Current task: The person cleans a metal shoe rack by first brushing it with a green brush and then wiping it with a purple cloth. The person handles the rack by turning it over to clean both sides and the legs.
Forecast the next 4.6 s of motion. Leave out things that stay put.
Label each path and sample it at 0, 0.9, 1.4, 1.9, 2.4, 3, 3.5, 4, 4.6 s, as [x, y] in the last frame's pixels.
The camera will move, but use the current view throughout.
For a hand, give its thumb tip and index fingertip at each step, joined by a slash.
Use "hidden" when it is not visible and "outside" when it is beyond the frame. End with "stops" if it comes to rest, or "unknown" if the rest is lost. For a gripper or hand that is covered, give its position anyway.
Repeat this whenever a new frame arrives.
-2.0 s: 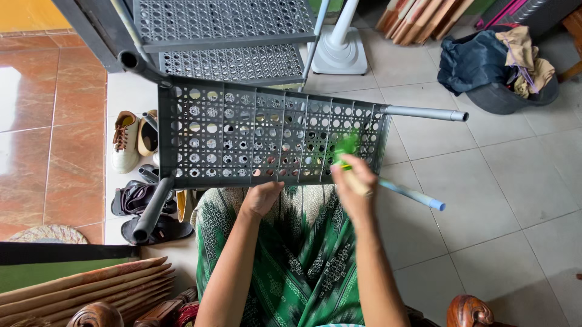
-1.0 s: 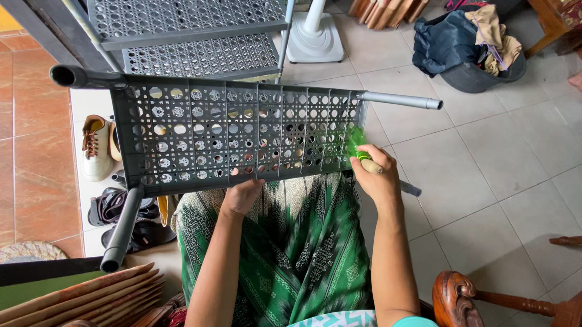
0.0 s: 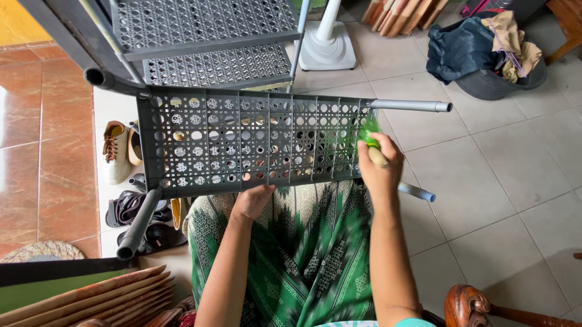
green brush with wooden handle: [371, 142] [366, 133] [268, 159] [369, 134] [342, 141] [293, 140] [371, 146] [369, 143] [269, 147]
right hand: [359, 142]/[364, 143] [358, 133]/[364, 128] [262, 182]/[258, 161] [355, 143]/[362, 127] [332, 152]/[338, 137] [287, 156]/[284, 138] [356, 155]/[363, 142] [359, 146]/[370, 136] [268, 162]/[262, 148]

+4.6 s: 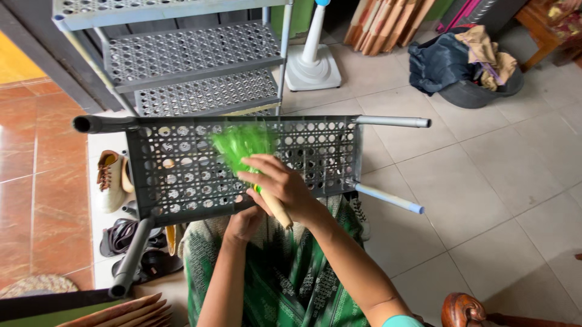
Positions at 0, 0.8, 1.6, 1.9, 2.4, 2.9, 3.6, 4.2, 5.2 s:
gray perforated rack shelf with one light blue leg: [247, 165] [252, 164] [242, 171] [244, 166] [256, 171] [250, 169] [235, 170] [240, 168] [236, 171]
green brush with wooden handle: [255, 171] [187, 175] [318, 113] [369, 118] [313, 112] [302, 159] [298, 174] [329, 168] [335, 170]
left hand: [263, 209]/[260, 187] [252, 201]/[253, 181] [256, 205]/[254, 190] [256, 204]/[253, 182] [270, 210]/[262, 187] [261, 204]/[260, 184] [252, 204]/[242, 182] [256, 204]/[243, 182] [249, 199]/[243, 187]
right hand: [255, 186]/[248, 172] [198, 191]/[184, 186] [347, 120]/[334, 114] [390, 134]/[376, 121] [336, 125]/[331, 112] [288, 164]/[294, 155] [285, 184]/[288, 172] [314, 177]/[320, 167] [319, 175]/[320, 168]

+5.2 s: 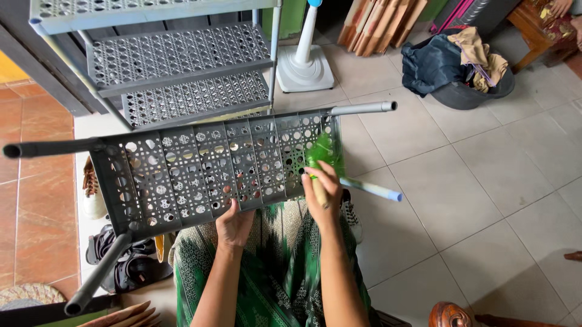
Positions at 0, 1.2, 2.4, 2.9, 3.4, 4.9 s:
gray perforated rack shelf with one light blue leg: [220, 171] [231, 169] [235, 168] [235, 177] [239, 177] [237, 167]
green brush with wooden handle: [321, 168] [279, 172] [334, 157] [332, 167] [331, 179] [294, 174]
left hand: [234, 200]/[228, 187] [241, 204]/[234, 186] [247, 209]/[237, 186] [245, 204]/[237, 193] [247, 202]/[239, 194] [248, 205]/[244, 182]
right hand: [305, 174]/[306, 167] [274, 195]/[263, 196] [320, 172]/[326, 162] [318, 177]/[331, 159] [327, 190]/[338, 173] [290, 185]/[299, 178]

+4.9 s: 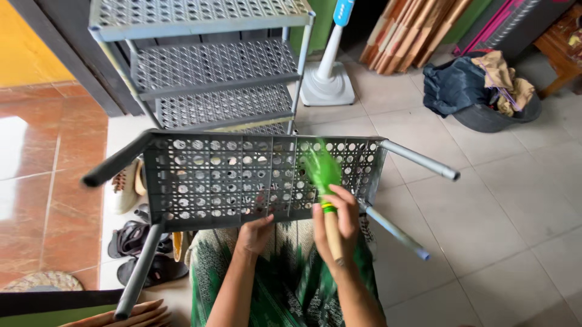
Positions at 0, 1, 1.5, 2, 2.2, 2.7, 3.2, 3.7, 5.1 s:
gray perforated rack shelf with one light blue leg: [264, 179] [273, 177] [278, 171] [275, 175] [272, 173] [262, 172] [254, 172] [246, 176] [250, 175]
green brush with wooden handle: [326, 193] [198, 191] [195, 211] [225, 202] [219, 199] [337, 166] [295, 189] [321, 196] [365, 181]
left hand: [271, 218]/[269, 195] [227, 206]/[246, 188] [258, 209]/[262, 192] [272, 211]/[272, 192] [272, 212]/[271, 193] [274, 212]/[268, 192] [269, 211]/[268, 196] [264, 215]/[256, 190] [266, 222]/[259, 195]
right hand: [320, 203]/[329, 197] [203, 211]/[192, 201] [201, 227]/[191, 217] [224, 195]/[221, 186] [228, 199]/[224, 189] [329, 165]/[332, 158] [304, 191]/[303, 182] [314, 206]/[316, 202] [358, 188]/[361, 188]

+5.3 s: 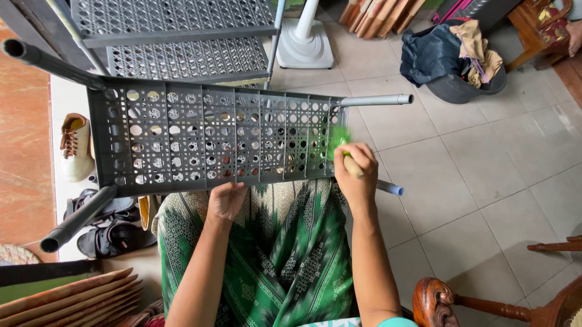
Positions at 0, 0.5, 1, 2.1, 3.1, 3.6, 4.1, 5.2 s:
gray perforated rack shelf with one light blue leg: [218, 136] [221, 137] [230, 143] [210, 144] [198, 131] [204, 132] [195, 127] [144, 152]
green brush with wooden handle: [344, 150] [348, 149] [242, 146] [288, 169] [338, 157] [299, 160] stops
gray perforated rack shelf with gray legs: [92, 175] [92, 175] [92, 175] [92, 175] [92, 175] [92, 175] [240, 148] [347, 153]
left hand: [239, 185]/[231, 157] [240, 187]/[234, 160] [246, 191]/[240, 163] [214, 163]/[214, 167] [176, 153]/[182, 154] [187, 157]/[191, 140] [200, 157]/[191, 137] [159, 169]/[148, 152]
right hand: [338, 149]/[341, 152] [339, 147]/[342, 147] [239, 162]/[238, 155] [286, 185]/[288, 179] [334, 154]/[337, 154] [291, 179]/[296, 154] [277, 158]/[280, 170] [407, 189]/[402, 195]

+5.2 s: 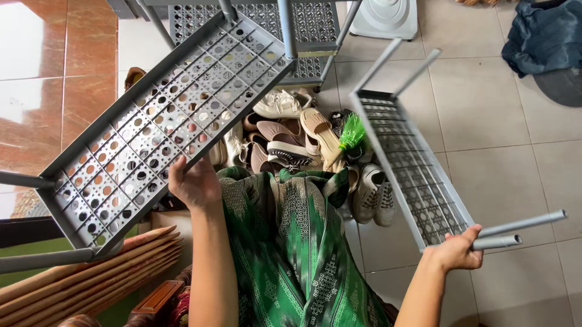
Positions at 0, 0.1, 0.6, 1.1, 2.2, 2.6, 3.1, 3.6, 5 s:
gray perforated rack shelf with one light blue leg: [168, 132] [165, 132] [141, 153] [137, 147] [133, 129] [129, 130] [137, 125] [143, 118] [139, 119]
gray perforated rack shelf with gray legs: [414, 168] [421, 167] [393, 170] [379, 141] stops
beige pointed sandal with thin strap: [277, 133] [277, 133] [277, 133] hidden [245, 139] [242, 149] [257, 177] [248, 182] [248, 182]
black sneaker with white sole: [291, 154] [291, 154] [291, 154] [291, 154] [291, 154] [292, 147] [304, 163] [290, 167] [290, 167]
white sneaker: [234, 144] [234, 144] [234, 144] [234, 144] [234, 144] [234, 144] [234, 144] [234, 144] [238, 156]
left hand: [183, 156]/[174, 128] [179, 157]/[170, 131] [162, 169]/[154, 154] [160, 164]/[152, 149] [152, 140]/[143, 130] [151, 141]/[140, 130] [149, 140]/[141, 128] [145, 138]/[137, 127] [132, 136]/[127, 125]
right hand: [477, 225]/[468, 229] [470, 217]/[462, 222] [387, 202]/[382, 207] [275, 163]/[271, 159] [254, 163]/[250, 150] [263, 161]/[265, 154] [275, 177]/[277, 174] [258, 156]/[265, 148] [250, 165]/[256, 164]

